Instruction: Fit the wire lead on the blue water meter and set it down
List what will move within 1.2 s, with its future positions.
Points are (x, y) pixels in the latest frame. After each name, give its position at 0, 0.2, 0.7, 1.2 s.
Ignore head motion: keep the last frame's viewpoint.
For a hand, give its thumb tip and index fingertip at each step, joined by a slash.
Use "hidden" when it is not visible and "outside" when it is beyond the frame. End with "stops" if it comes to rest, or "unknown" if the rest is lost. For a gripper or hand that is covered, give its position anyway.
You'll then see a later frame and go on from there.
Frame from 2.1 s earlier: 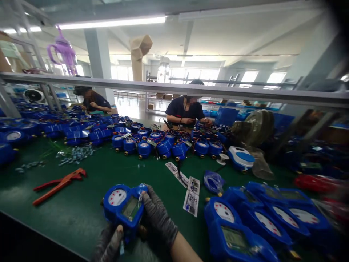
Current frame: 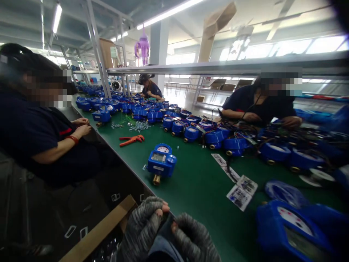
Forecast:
thin green sealing wire: hidden (169, 207) (185, 178) hidden
left hand: (159, 211)/(166, 209) (140, 200)/(146, 198) (133, 196)/(136, 196) (143, 197)/(146, 196)
right hand: (174, 228)/(174, 225) (187, 216)/(189, 215) (191, 178)/(194, 188) (187, 176)/(190, 186)

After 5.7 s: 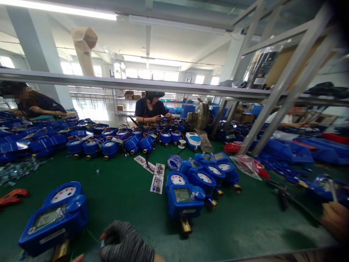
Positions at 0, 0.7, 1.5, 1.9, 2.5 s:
right hand: (104, 257)/(99, 239) (104, 257)/(99, 240) (103, 255)/(101, 237) (99, 251)/(101, 237) (96, 250)/(100, 238)

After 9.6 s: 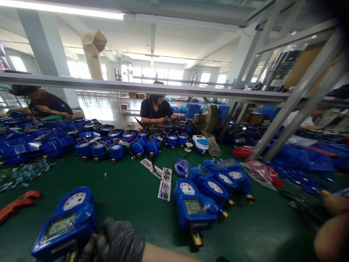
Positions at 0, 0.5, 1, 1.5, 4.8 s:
blue water meter: (67, 224) (70, 222) (90, 217) (67, 218) outside
blue water meter: (194, 205) (194, 205) (194, 205) (194, 205) (115, 217)
right hand: (93, 249)/(100, 248) outside/(101, 249) (106, 229)/(102, 226) (100, 248)/(97, 225) (150, 213)/(146, 206)

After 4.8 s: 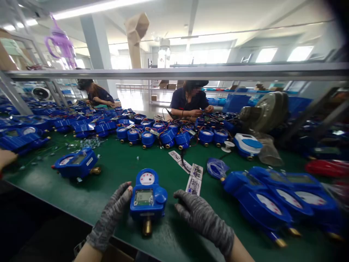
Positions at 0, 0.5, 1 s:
left hand: (131, 188)/(131, 181) (138, 152)/(137, 151) unknown

